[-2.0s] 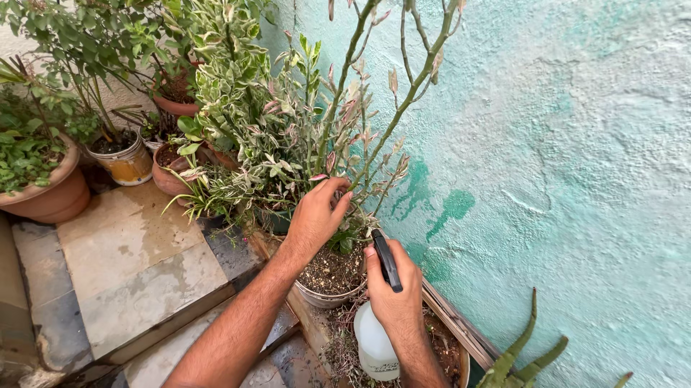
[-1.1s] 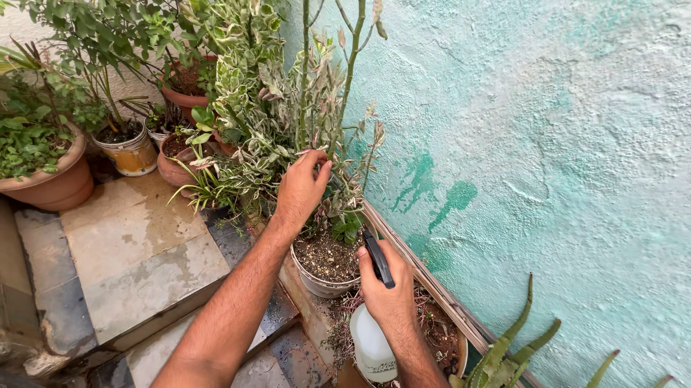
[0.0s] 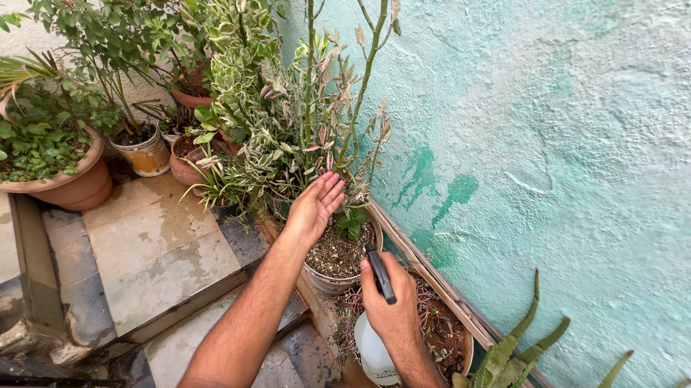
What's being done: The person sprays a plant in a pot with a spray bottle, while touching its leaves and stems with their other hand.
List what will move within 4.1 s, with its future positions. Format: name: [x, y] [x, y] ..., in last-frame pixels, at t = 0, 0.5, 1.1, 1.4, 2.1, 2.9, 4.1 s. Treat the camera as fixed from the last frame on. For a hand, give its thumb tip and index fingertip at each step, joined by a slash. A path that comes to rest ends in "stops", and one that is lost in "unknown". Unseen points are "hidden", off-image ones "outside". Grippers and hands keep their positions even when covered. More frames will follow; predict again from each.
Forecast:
translucent spray bottle with black nozzle: [374, 329] [374, 337] [369, 329] [366, 327] [367, 326] [369, 330] [368, 306]
left hand: [318, 181]/[330, 174] [317, 183]/[328, 176] [307, 198]/[316, 192] [306, 197]/[315, 192] [310, 194]/[321, 187] [317, 201]/[330, 195] [320, 250]/[298, 231]

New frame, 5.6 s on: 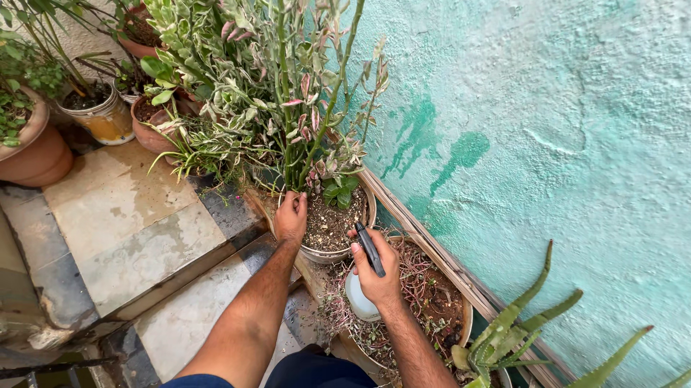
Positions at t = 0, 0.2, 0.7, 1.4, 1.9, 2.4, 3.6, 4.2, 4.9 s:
right hand: [354, 246]/[353, 233] [354, 242]/[351, 236] [342, 214]/[344, 212] [339, 221]/[341, 219] [342, 223]/[344, 222] [343, 227]/[343, 223] [351, 242]/[350, 235] [348, 235]/[348, 231] [339, 224]/[343, 222]

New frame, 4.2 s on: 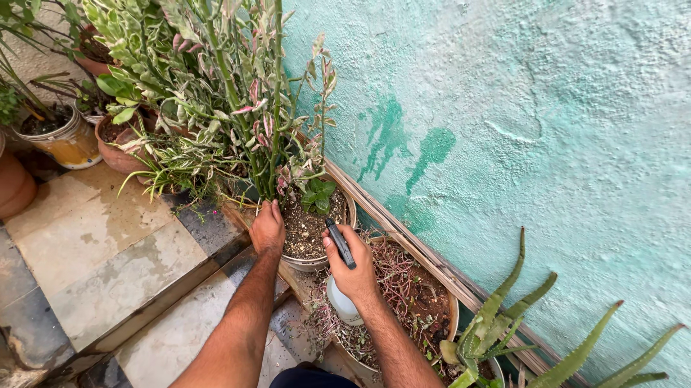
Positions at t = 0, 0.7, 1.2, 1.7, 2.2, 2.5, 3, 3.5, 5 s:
right hand: [326, 240]/[326, 236] [316, 230]/[321, 228] [327, 244]/[330, 236] [322, 236]/[323, 230] [323, 237]/[325, 234] [324, 236]/[325, 232] [323, 233]/[326, 231] [314, 223]/[319, 220] [321, 234]/[322, 227]

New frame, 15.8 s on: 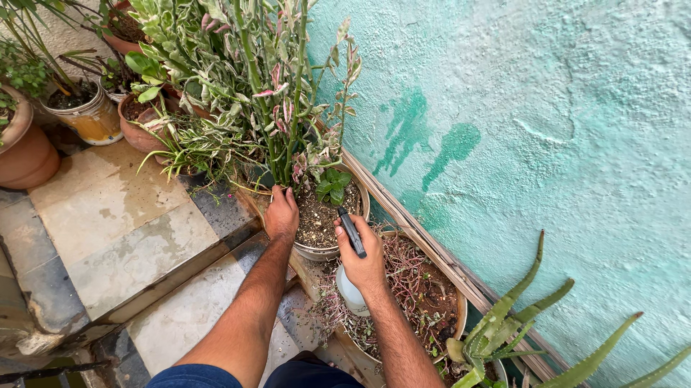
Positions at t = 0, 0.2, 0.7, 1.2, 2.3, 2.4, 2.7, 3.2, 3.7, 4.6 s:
right hand: [337, 229]/[338, 225] [336, 229]/[338, 224] [337, 229]/[338, 224] [335, 228]/[336, 221] [329, 216]/[332, 214] stops

